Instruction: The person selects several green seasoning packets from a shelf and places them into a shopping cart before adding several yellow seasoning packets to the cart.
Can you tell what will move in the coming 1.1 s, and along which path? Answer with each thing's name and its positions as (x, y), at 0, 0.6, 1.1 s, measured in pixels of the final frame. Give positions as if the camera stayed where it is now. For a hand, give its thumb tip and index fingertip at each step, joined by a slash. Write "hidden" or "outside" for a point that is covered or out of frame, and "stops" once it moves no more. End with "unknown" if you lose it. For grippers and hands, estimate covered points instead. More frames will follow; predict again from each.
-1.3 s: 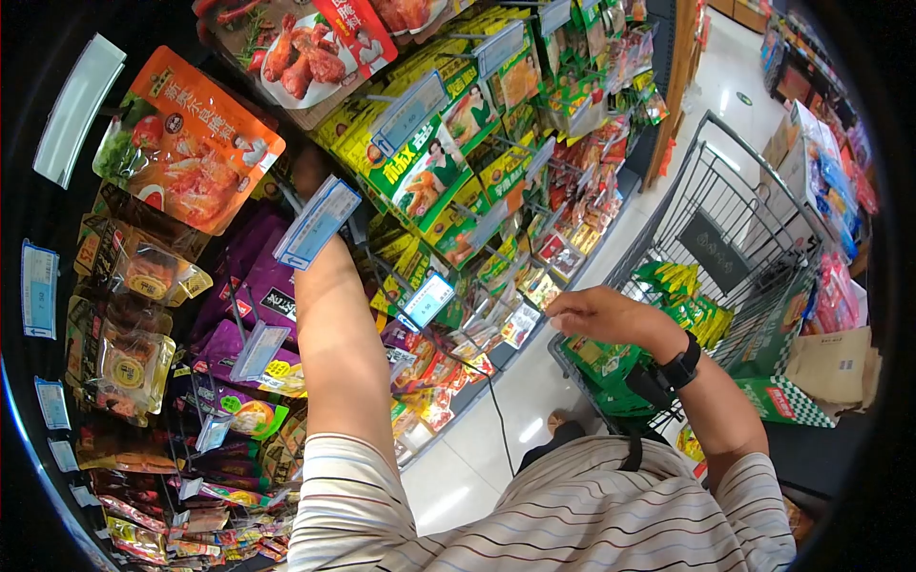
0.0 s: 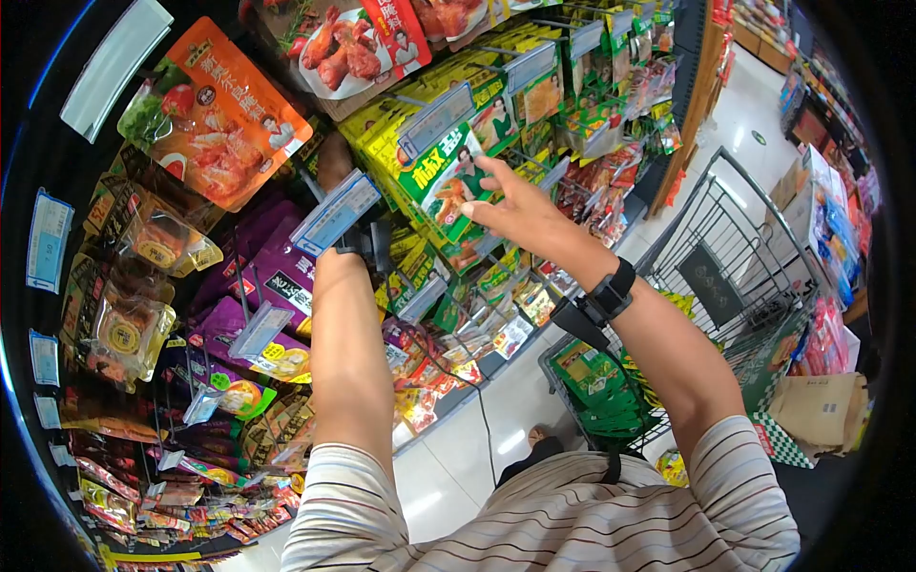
right hand: (468, 207)/(482, 164) (447, 210)/(466, 163) (441, 207)/(455, 160)

